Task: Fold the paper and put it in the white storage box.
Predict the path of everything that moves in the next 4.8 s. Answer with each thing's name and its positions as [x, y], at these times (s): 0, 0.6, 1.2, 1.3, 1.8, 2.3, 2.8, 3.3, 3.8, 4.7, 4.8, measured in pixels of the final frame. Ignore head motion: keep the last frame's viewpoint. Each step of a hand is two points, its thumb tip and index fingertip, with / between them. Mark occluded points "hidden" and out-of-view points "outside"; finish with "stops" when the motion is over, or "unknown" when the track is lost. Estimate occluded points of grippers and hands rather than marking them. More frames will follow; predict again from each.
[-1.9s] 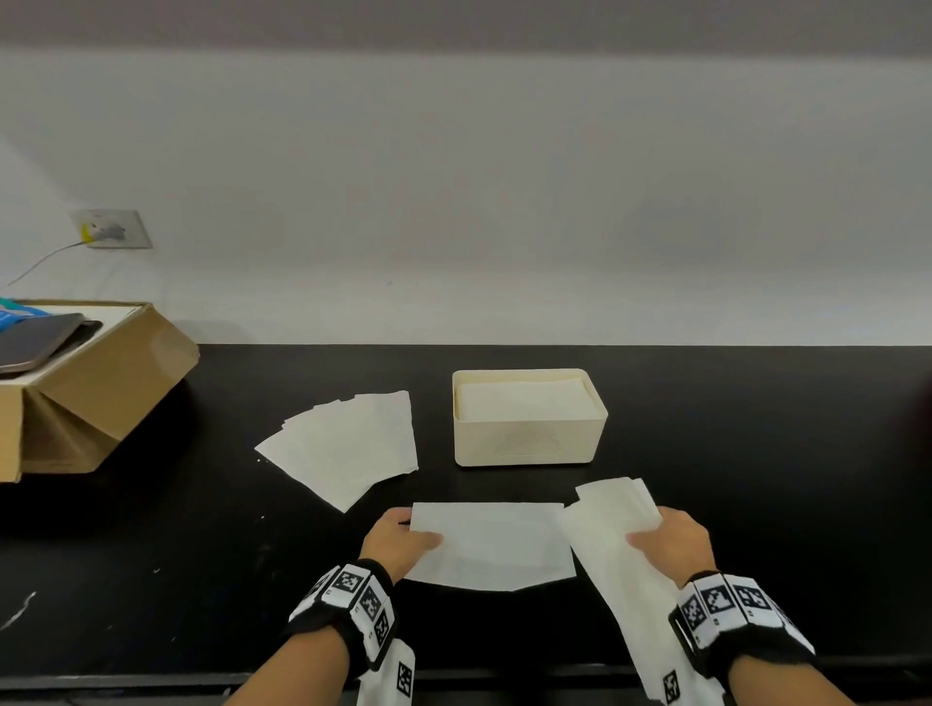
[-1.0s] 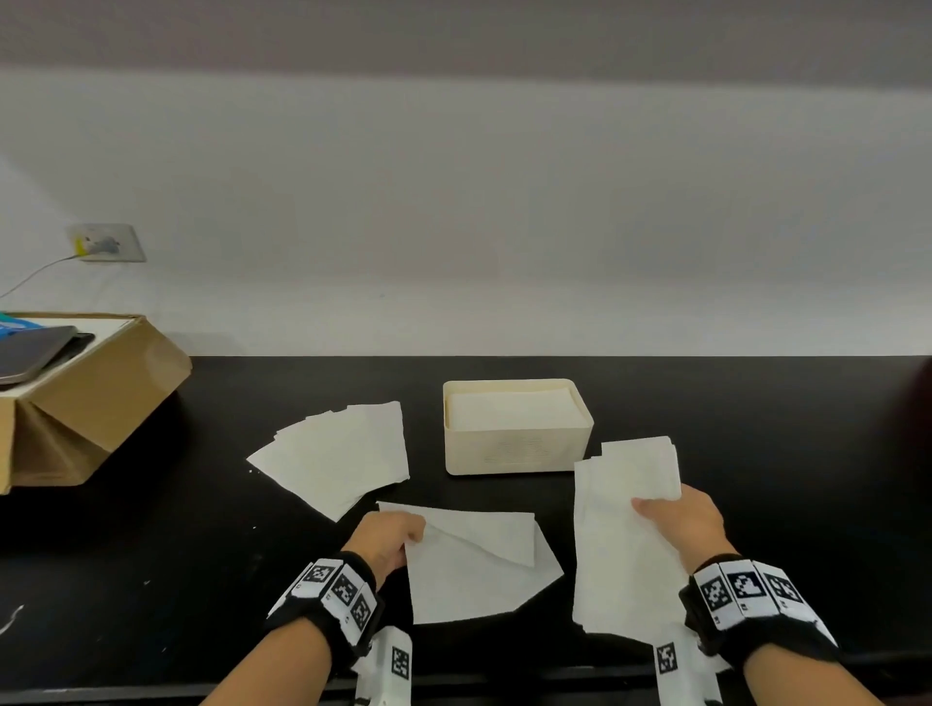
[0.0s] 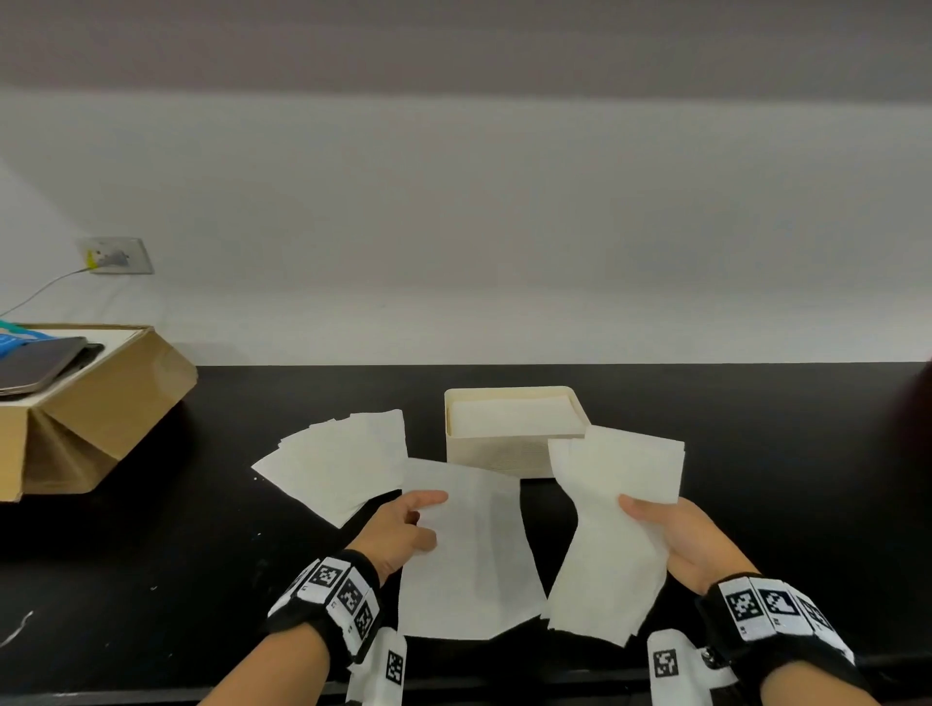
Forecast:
single white paper towel: [466, 550] [457, 558] [465, 566] [474, 564] [460, 569] [417, 596] hidden hidden hidden hidden hidden
stack of white paper towels: [615, 531] [588, 542] [588, 538] [589, 531] [569, 544] [488, 566] [500, 535] [516, 565] [516, 552] stops
left hand: [432, 549]/[450, 501] [411, 543]/[423, 522] [430, 543]/[427, 551] [430, 544]/[430, 559] [390, 520]/[425, 537] [453, 498]/[462, 472] [452, 501]/[450, 485] [461, 557]/[455, 527] [470, 548]/[453, 509] [479, 548]/[466, 525] [480, 543]/[464, 523]
right hand: [618, 508]/[614, 491] [591, 513]/[596, 496] [593, 511]/[597, 497] [597, 506]/[598, 490] [570, 515]/[557, 487] [469, 540]/[470, 523] [524, 552]/[507, 502] [572, 568]/[572, 542] [562, 571]/[562, 529] [552, 582]/[553, 552] [552, 583]/[554, 547]

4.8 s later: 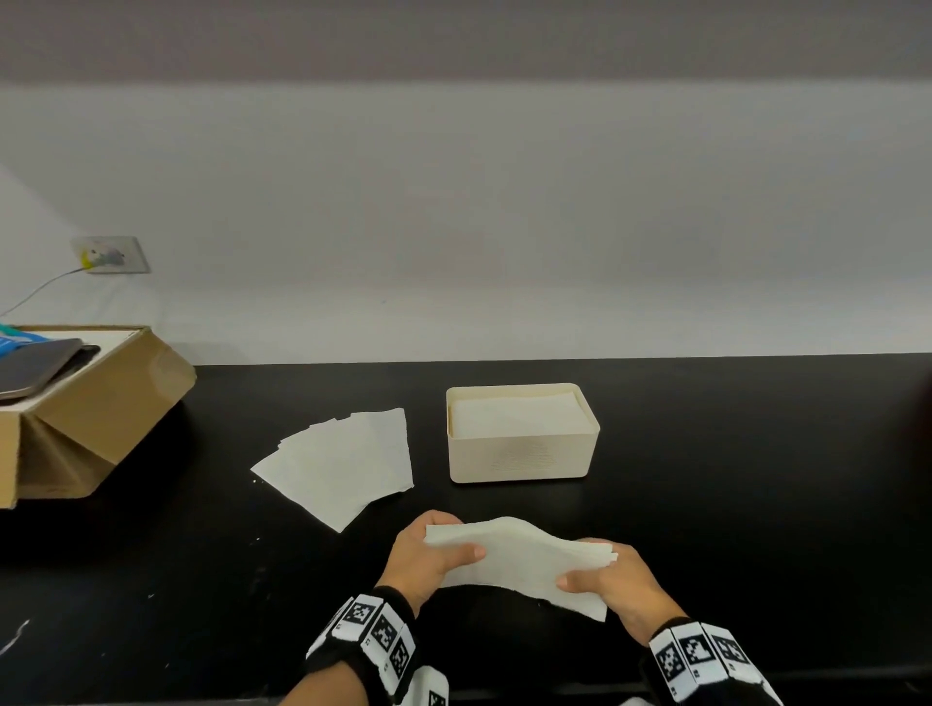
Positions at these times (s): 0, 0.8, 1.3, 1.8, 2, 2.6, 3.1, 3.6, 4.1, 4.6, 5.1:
stack of white paper towels: [517, 560] [515, 563] [513, 522] [520, 400] [519, 413] [503, 415] [521, 413] stops
loose stack of white paper towels: [342, 464] [342, 464] [342, 464] [342, 464] [342, 464] [342, 464] [343, 461] [345, 469] [377, 520] [401, 565] [409, 565]
left hand: [482, 551]/[466, 530] [470, 569]/[467, 548] [460, 519]/[455, 500] [473, 397]/[452, 380] [472, 405]/[458, 376] [446, 408]/[439, 398] [322, 477]/[278, 491] [330, 493]/[285, 490] [350, 569]/[337, 553] [387, 576]/[379, 570] [386, 559]/[381, 563]
right hand: [557, 591]/[560, 554] [564, 587]/[559, 560] [568, 533]/[565, 512] [576, 388]/[582, 355] [571, 394]/[559, 383] [533, 392]/[527, 380] [377, 484]/[388, 468] [371, 489]/[407, 463] [404, 514]/[416, 514] [421, 600]/[441, 555] [448, 545]/[450, 554]

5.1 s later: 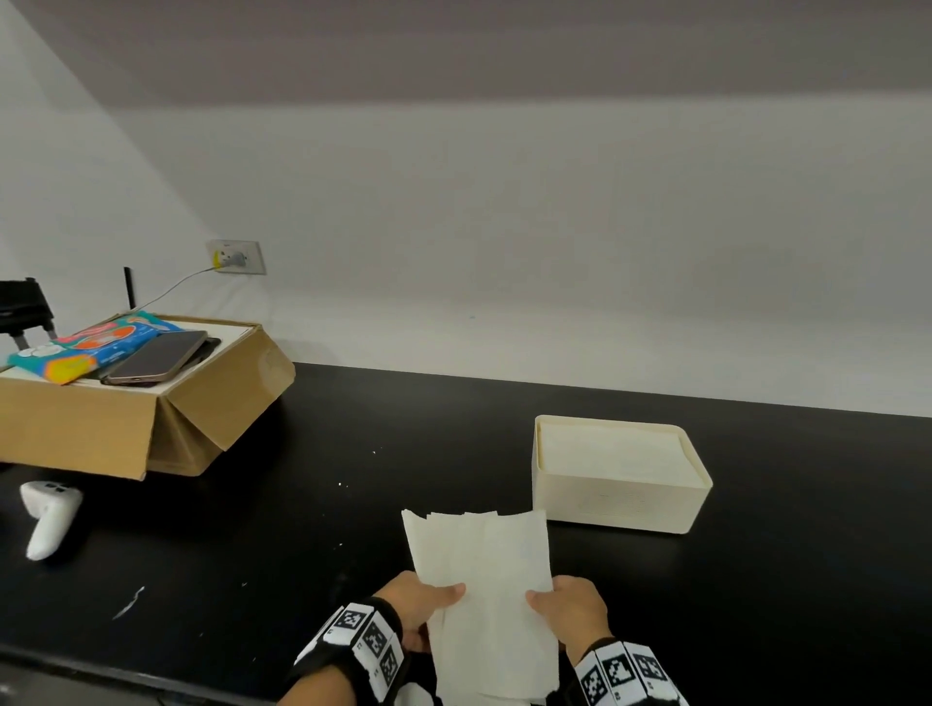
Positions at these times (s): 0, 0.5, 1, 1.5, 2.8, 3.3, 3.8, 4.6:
loose stack of white paper towels: [488, 601] [486, 575] [551, 516] [612, 597] [637, 600] [630, 597] [624, 603] [630, 573]
left hand: [467, 592]/[459, 594] [478, 581]/[470, 559] [518, 535]/[510, 501] [566, 589]/[565, 555] [595, 602]/[582, 552] [584, 588]/[569, 546] [572, 601]/[559, 542] [565, 576]/[559, 556]
right hand: [531, 588]/[531, 597] [500, 590]/[532, 576] [619, 581]/[629, 556] [668, 630]/[672, 597] [680, 633]/[686, 602] [674, 634]/[677, 602] [676, 639]/[678, 600] [675, 613]/[674, 587]

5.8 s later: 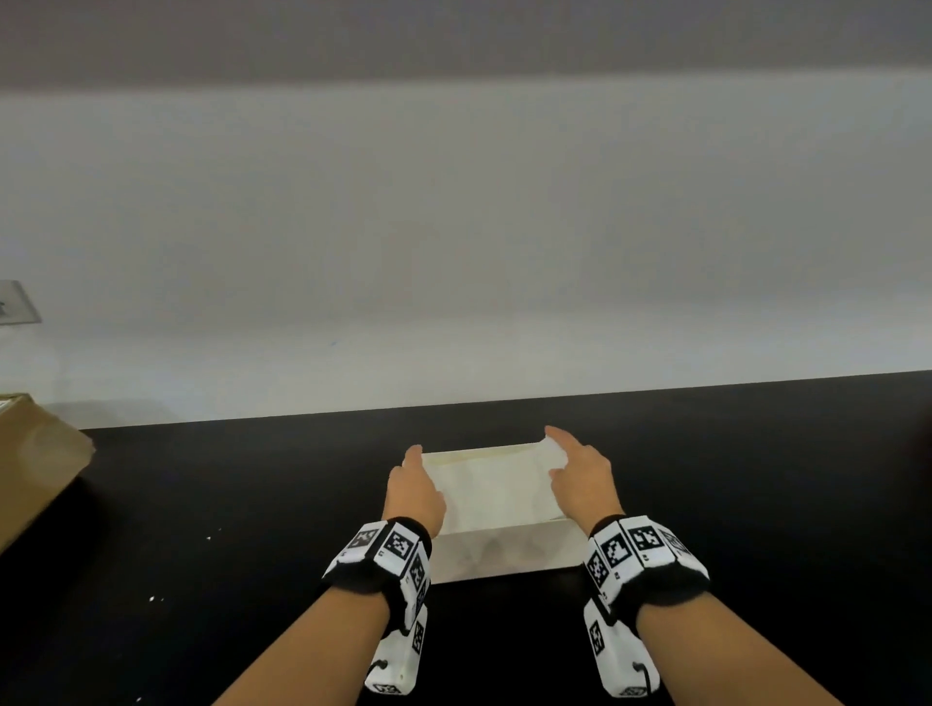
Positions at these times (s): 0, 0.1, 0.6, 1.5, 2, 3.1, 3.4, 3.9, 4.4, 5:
loose stack of white paper towels: [494, 488] [498, 489] [549, 533] [549, 533] [549, 533] [549, 533] [549, 533] hidden hidden hidden
stack of folded white paper towels: hidden hidden hidden outside outside [892, 664] [599, 502] [489, 485] [498, 492] [491, 500]
left hand: [432, 485]/[414, 440] [431, 493]/[424, 450] [430, 499]/[428, 504] outside outside [791, 644]/[778, 602] [530, 485]/[510, 438] [428, 471]/[416, 442] [424, 484]/[431, 483] [684, 541]/[689, 527]
right hand: [559, 469]/[549, 423] [559, 476]/[547, 432] [573, 501]/[584, 506] outside outside outside [698, 495]/[694, 448] [563, 454]/[548, 447] [561, 474]/[570, 485] outside/[926, 679]

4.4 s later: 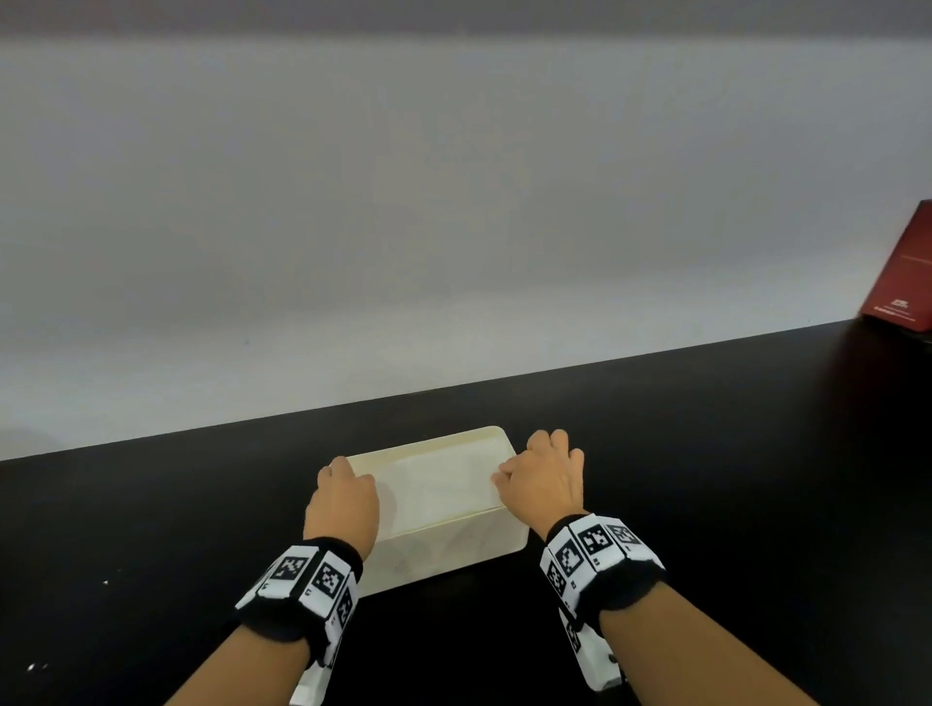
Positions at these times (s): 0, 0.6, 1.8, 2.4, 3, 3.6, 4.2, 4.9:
stack of folded white paper towels: outside outside outside [830, 655] [434, 436] [422, 457] [389, 372] [428, 409]
left hand: [355, 488]/[363, 486] [619, 515]/[623, 499] outside [850, 694]/[810, 597] [377, 452]/[370, 439] [383, 466]/[360, 441] [394, 381]/[386, 355] [350, 421]/[333, 398]
right hand: [499, 460]/[509, 470] [845, 640]/[834, 611] outside [843, 611]/[873, 543] [499, 449]/[503, 423] [464, 460]/[477, 419] [405, 370]/[398, 335] [501, 411]/[512, 389]

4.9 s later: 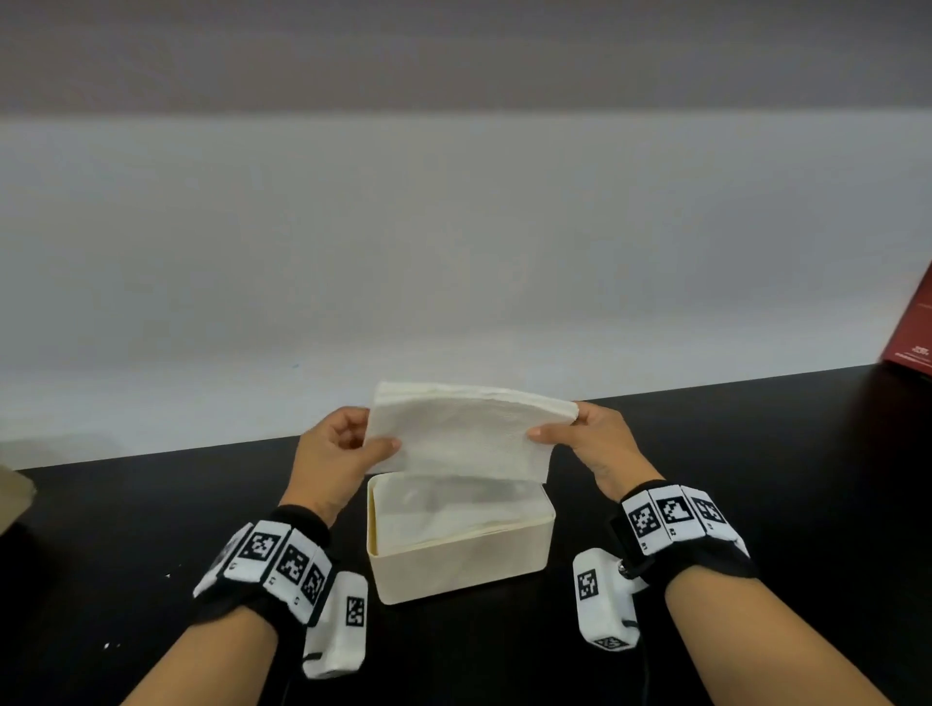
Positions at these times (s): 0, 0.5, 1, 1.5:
stack of folded white paper towels: [466, 432] [463, 474] [455, 464] [452, 499]
left hand: [400, 439]/[387, 419] [425, 473]/[399, 447] [411, 466]/[380, 448] [390, 500]/[387, 458]
right hand: [529, 437]/[539, 418] [506, 470]/[511, 444] [512, 445]/[526, 417] [507, 475]/[501, 457]

